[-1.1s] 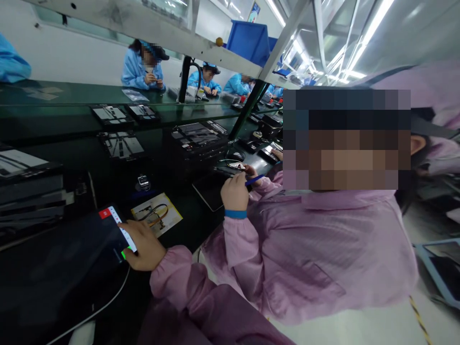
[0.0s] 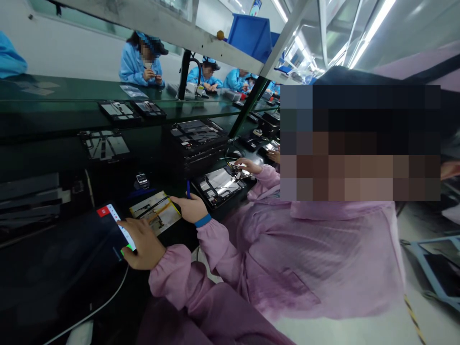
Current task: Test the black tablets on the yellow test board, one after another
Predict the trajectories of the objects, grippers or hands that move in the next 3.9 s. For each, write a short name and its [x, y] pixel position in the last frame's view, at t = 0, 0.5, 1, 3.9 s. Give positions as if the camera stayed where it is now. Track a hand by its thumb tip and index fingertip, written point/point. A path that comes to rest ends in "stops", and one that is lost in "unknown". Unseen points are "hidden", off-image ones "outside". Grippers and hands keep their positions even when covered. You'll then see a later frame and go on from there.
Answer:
black tablet with lit screen: [61, 264] [51, 273] [49, 277] [138, 282]
right hand: [122, 248]/[119, 222] [172, 205]/[157, 210] [148, 220]/[142, 210] [130, 222]/[131, 221]

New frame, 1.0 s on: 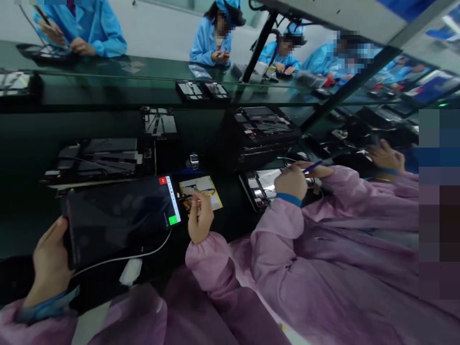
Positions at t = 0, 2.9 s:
black tablet with lit screen: [121, 218] [176, 253]
left hand: [71, 221]/[73, 218] [288, 184]/[310, 171]
right hand: [195, 203]/[192, 192] [181, 200]/[181, 199]

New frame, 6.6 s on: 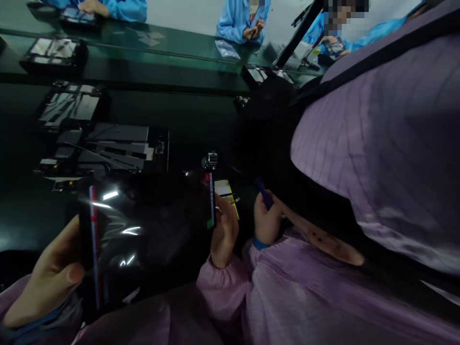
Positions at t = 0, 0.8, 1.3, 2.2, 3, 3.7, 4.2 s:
black tablet with lit screen: [151, 235] [150, 234] [157, 227] [191, 257] [129, 220] [138, 209] [140, 208]
left hand: [87, 261]/[87, 213] [85, 263]/[81, 208] outside/[419, 219] unknown
right hand: [222, 211]/[219, 197] [283, 200]/[287, 193] [220, 217]/[219, 205] [219, 226]/[216, 213] [203, 195]/[193, 187] [201, 172]/[191, 166] [226, 190]/[213, 172]

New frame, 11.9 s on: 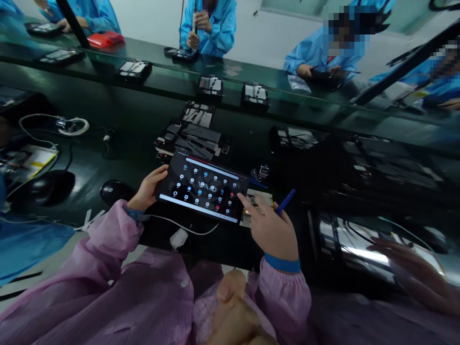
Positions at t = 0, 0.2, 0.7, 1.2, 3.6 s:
right hand: [254, 212]/[241, 192] [243, 220]/[228, 202] [219, 207]/[205, 213] [208, 201]/[191, 204] unknown

